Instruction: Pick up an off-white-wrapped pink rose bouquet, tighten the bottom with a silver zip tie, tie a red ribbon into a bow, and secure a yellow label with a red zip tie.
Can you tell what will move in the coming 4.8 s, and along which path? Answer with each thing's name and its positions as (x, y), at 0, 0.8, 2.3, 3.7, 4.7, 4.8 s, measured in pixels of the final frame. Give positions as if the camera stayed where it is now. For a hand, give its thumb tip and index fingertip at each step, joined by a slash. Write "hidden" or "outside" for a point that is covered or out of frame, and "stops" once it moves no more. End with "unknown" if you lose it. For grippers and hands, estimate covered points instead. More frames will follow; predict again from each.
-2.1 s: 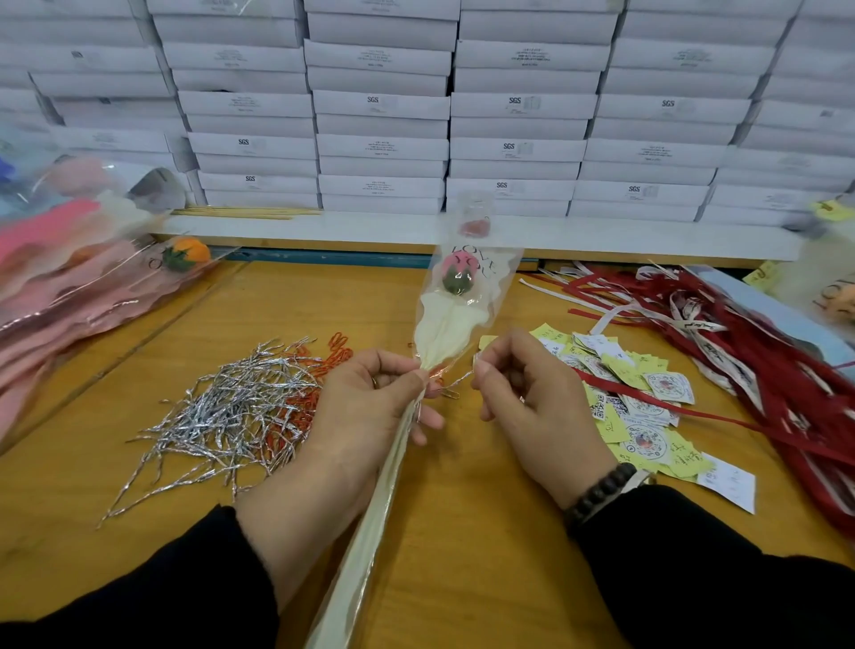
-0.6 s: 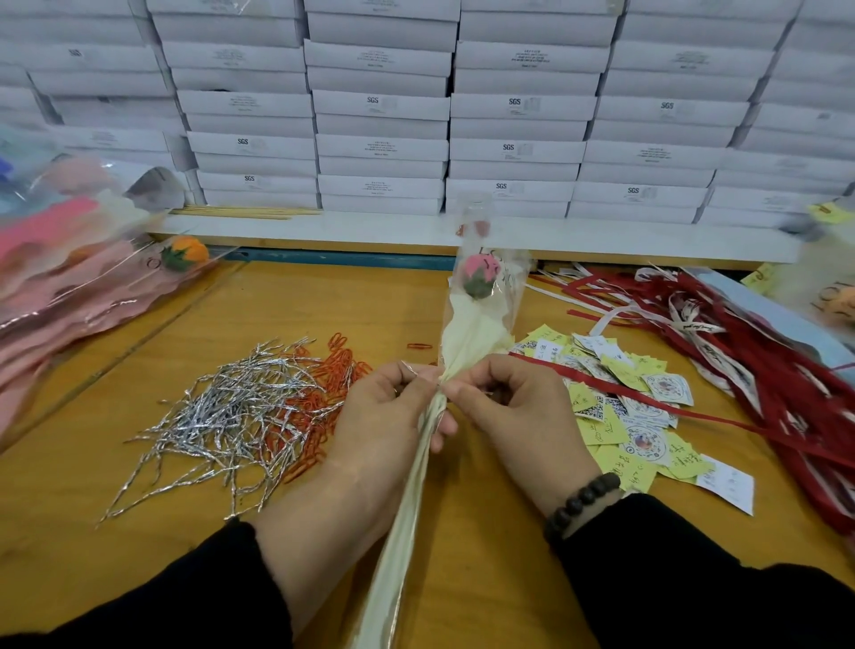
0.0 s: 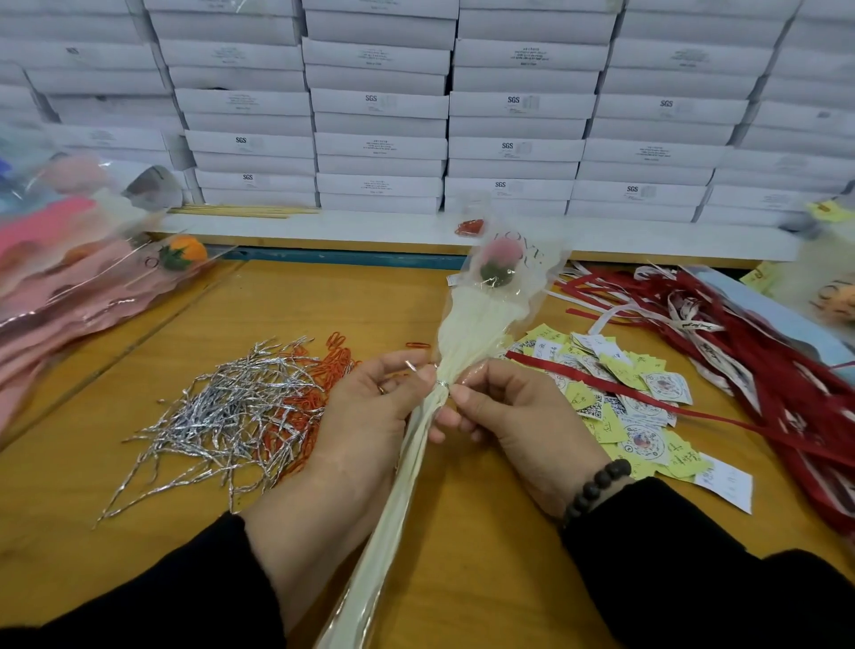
pink rose bouquet in off-white wrap: (452, 364) (448, 365) (460, 364) (438, 360) (432, 365) (431, 363)
silver twist tie: (440, 383) (445, 384) (457, 396) (439, 387) (423, 416) (419, 414)
left hand: (435, 364)/(435, 357) (446, 364)/(455, 375) (460, 375)/(461, 382) (441, 363)/(442, 375) (434, 364)/(429, 369) (435, 360)/(432, 371)
right hand: (443, 388)/(446, 400) (444, 385)/(449, 386) (454, 393)/(455, 407) (432, 394)/(427, 399) (402, 420)/(403, 406) (403, 417)/(404, 403)

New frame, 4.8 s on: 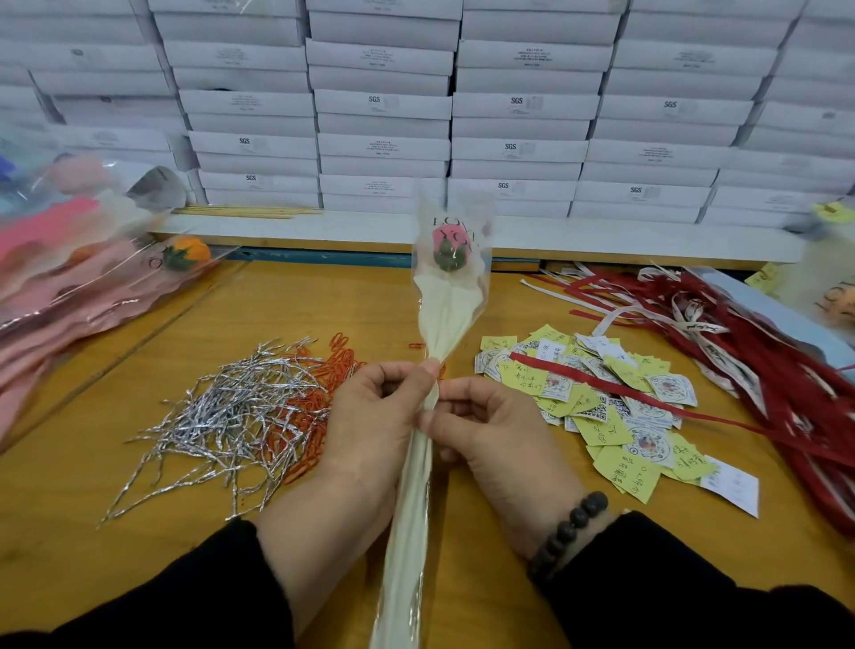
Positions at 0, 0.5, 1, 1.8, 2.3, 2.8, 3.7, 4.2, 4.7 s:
pink rose bouquet in off-white wrap: (436, 364) (439, 363) (429, 363) (452, 366) (447, 368) (399, 351) (451, 370) (469, 377) (470, 382)
silver twist tie: (423, 415) hidden hidden hidden hidden hidden hidden hidden (469, 376)
red ribbon: (695, 415) (695, 415) (695, 415) (580, 334) (475, 392) (470, 369) (474, 383) (455, 375) (447, 369)
left hand: (439, 361)/(436, 372) (448, 366)/(456, 379) (438, 368)/(439, 375) (461, 372)/(465, 377) (454, 374)/(457, 381) (405, 343)/(408, 354) (461, 375)/(456, 375) (474, 386)/(463, 389) (442, 360)/(461, 371)
right hand: (407, 418)/(408, 404) (415, 415)/(415, 403) (529, 388)/(526, 397) (579, 334)/(585, 362) (463, 406)/(489, 431) (509, 376)/(510, 392) (463, 371)/(469, 407) (455, 371)/(474, 401) (465, 369)/(490, 400)

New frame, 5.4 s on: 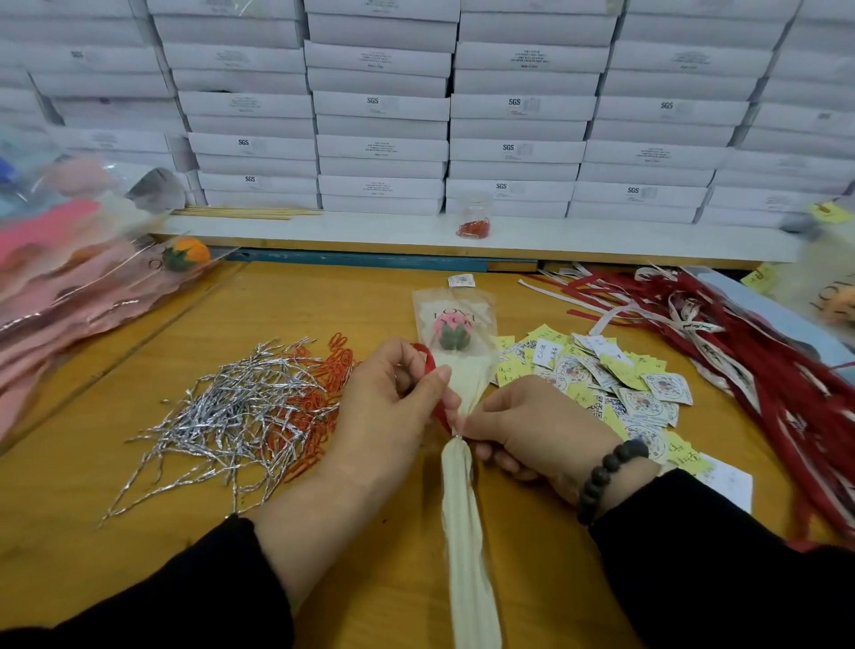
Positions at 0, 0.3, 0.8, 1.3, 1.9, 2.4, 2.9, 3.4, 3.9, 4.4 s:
pink rose bouquet in off-white wrap: (457, 431) (466, 441) (465, 449) (465, 449) (463, 451) (466, 451) (468, 434) (461, 437) (460, 439) (447, 435)
silver twist tie: (457, 434) (460, 440) (466, 450) (465, 449) hidden hidden hidden hidden hidden hidden
red ribbon: (438, 408) (449, 376) (494, 438) (493, 445) (461, 382) (463, 396) (482, 413) (459, 407) (452, 412) (455, 405)
left hand: (447, 368)/(429, 383) (463, 387)/(444, 400) (469, 401)/(450, 408) (470, 401)/(451, 408) (483, 398)/(454, 298) (482, 415)/(482, 378) (474, 403)/(462, 409) (448, 383)/(439, 405) stops
right hand: (442, 419)/(470, 447) (445, 418)/(482, 463) (516, 411)/(515, 403) (488, 383)/(543, 412) (470, 374)/(461, 368) (456, 383)/(453, 409) (461, 384)/(483, 375) (452, 422)/(447, 377) (448, 421)/(449, 429) (452, 428)/(460, 399)

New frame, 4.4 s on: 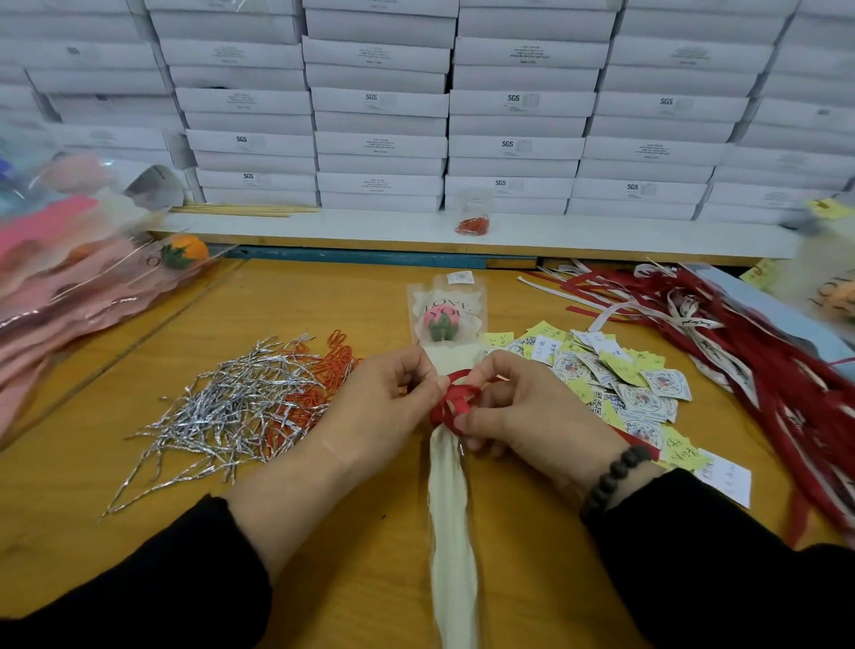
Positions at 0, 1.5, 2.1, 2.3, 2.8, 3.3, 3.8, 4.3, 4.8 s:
pink rose bouquet in off-white wrap: (446, 431) (449, 429) (458, 425) (472, 411) (451, 407) (430, 415) (429, 425) (431, 430) (423, 430)
red ribbon: (454, 401) (442, 416) (449, 402) (456, 386) (444, 384) (436, 389) (448, 394) (440, 389) (438, 401)
left hand: (448, 374)/(437, 397) (389, 377)/(354, 354) (415, 404)/(410, 411) (427, 392)/(427, 387) (407, 352)/(415, 365) (444, 348)/(451, 399) (446, 366)/(428, 420) (449, 383)/(425, 422) (458, 404)/(449, 425)
right hand: (450, 424)/(459, 396) (514, 410)/(507, 402) (476, 417)/(480, 422) (487, 409)/(489, 409) (469, 413)/(474, 410) (440, 425)/(447, 426) (458, 391)/(431, 411) (457, 398)/(421, 385) (447, 404)/(416, 376)

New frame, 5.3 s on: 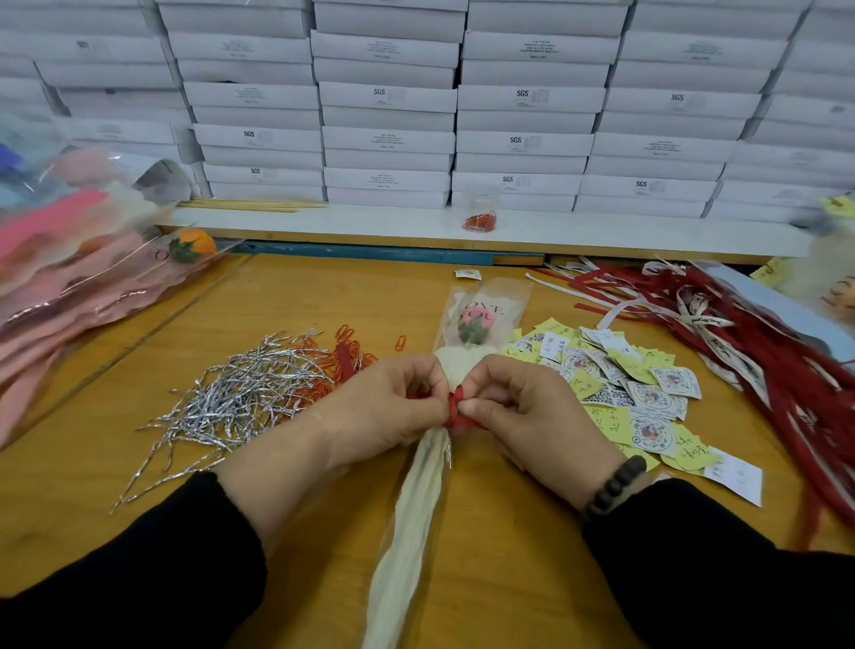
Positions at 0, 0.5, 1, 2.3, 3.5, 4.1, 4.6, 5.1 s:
pink rose bouquet in off-white wrap: (437, 431) (444, 427) (452, 430) (391, 418) (340, 449) (330, 481) (318, 496) (324, 516)
red ribbon: (456, 408) (452, 411) (456, 420) (397, 410) (285, 535) (230, 548) (272, 465) hidden
left hand: (448, 415)/(446, 412) (423, 398)/(418, 401) (404, 407)/(401, 405) (427, 344)/(411, 352) (391, 374)/(402, 356) (403, 405)/(404, 403) (418, 372)/(415, 364) (417, 358)/(415, 360)
right hand: (459, 404)/(457, 408) (482, 408)/(483, 423) (493, 418)/(512, 442) (436, 392)/(414, 367) (436, 371)/(436, 375) (435, 387)/(444, 383) (452, 372)/(456, 374) (466, 344)/(475, 376)

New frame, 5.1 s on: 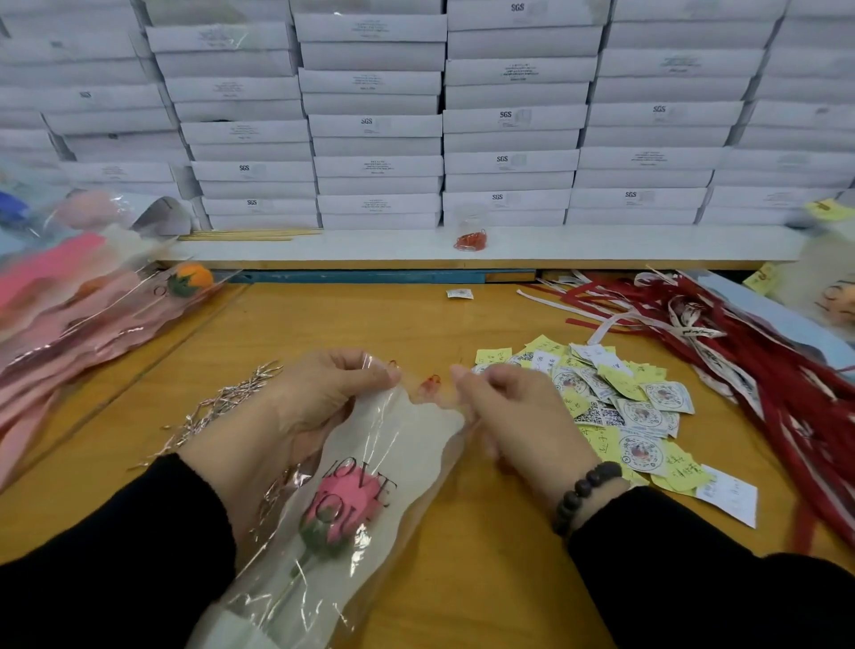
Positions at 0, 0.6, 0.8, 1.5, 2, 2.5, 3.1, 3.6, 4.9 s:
pink rose bouquet in off-white wrap: (310, 551) (330, 555) (329, 557) (330, 559) (330, 562) (332, 559) (328, 565) (328, 566) (335, 569)
yellow paper label: hidden hidden hidden (508, 400) (521, 383) (423, 356) (397, 390) (401, 394) (396, 398)
left hand: (402, 385)/(400, 388) (406, 396)/(399, 403) (409, 397)/(401, 402) (409, 397)/(403, 401) (412, 394)/(403, 399) (418, 398)/(414, 396) (415, 409)/(410, 398) (409, 395)/(419, 389) (397, 385)/(398, 400)
right hand: (449, 370)/(459, 402) (504, 381)/(490, 377) (505, 379)/(495, 380) (509, 384)/(506, 361) (524, 353)/(516, 359) (438, 342)/(427, 324) (396, 371)/(398, 372) (399, 370)/(399, 369) (424, 396)/(419, 385)

